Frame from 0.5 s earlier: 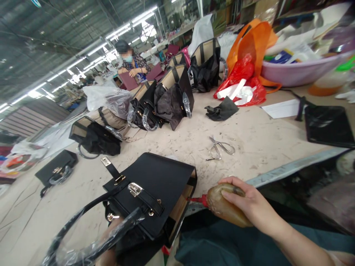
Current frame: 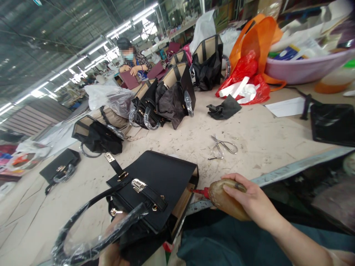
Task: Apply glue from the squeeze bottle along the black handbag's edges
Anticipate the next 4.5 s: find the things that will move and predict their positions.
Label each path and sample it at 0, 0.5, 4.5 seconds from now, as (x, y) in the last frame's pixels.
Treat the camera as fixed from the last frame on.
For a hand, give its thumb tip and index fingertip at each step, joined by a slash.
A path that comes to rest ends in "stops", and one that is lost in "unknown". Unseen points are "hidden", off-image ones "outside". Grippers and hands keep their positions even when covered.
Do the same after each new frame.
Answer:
black handbag with gold clasp: (154, 194) (155, 194) (170, 154)
amber glue squeeze bottle with red nozzle: (229, 198) (228, 203) (218, 192)
left hand: (138, 210)/(139, 199) (138, 212)/(132, 213) (161, 144)/(160, 141)

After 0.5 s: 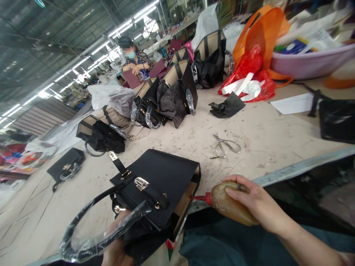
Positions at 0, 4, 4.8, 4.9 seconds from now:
black handbag with gold clasp: (156, 192) (171, 153) (174, 149) (173, 149)
amber glue squeeze bottle with red nozzle: (231, 202) (220, 191) (229, 181) (231, 179)
left hand: (141, 209)/(135, 210) (162, 143)/(161, 140) (165, 140)/(166, 137) (165, 140)/(165, 137)
right hand: (225, 188)/(224, 184) (223, 187)/(220, 180) (232, 180)/(230, 171) (233, 176)/(232, 169)

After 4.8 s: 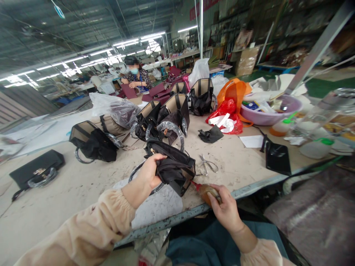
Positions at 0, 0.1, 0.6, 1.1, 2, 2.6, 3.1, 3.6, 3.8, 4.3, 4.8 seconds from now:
black handbag with gold clasp: (172, 167) (172, 167) (173, 165) (176, 163) (178, 163) (178, 163) (179, 163) (179, 163) (179, 162) (182, 161) (183, 160)
left hand: (166, 159)/(167, 157) (166, 159)/(167, 157) (169, 157)/(167, 153) (173, 152)/(174, 148) (175, 151)/(176, 147) (174, 151)/(177, 147) (174, 151)/(177, 147) (175, 150)/(177, 146) (175, 150)/(178, 146) (180, 146)/(181, 142) (183, 143)/(183, 139)
right hand: (211, 194)/(210, 187) (211, 191)/(211, 185) (211, 190)/(211, 186) (215, 188)/(215, 184) (215, 187)/(215, 183) (214, 186)/(215, 183) (214, 186)/(213, 183) (210, 190)/(210, 186) stops

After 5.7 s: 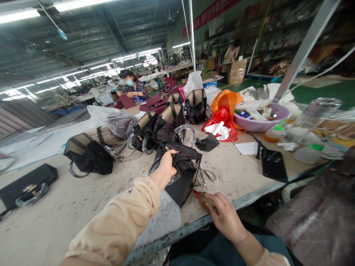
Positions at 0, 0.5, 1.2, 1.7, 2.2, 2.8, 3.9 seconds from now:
amber glue squeeze bottle with red nozzle: (206, 202) (204, 199) (205, 200) (204, 202) (207, 199) (211, 192) (212, 199)
right hand: (211, 205)/(205, 197) (209, 203)/(204, 195) (211, 208)/(202, 200) (210, 208)/(201, 200) (213, 206)/(204, 198) (218, 198)/(211, 190) (213, 196)/(214, 191)

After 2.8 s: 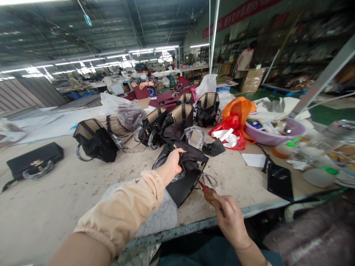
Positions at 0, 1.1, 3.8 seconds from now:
black handbag with gold clasp: (182, 170) (183, 171) (147, 187)
amber glue squeeze bottle with red nozzle: (212, 197) (212, 205) (253, 208)
right hand: (219, 205)/(213, 195) (214, 202)/(215, 196) (164, 198)/(155, 180)

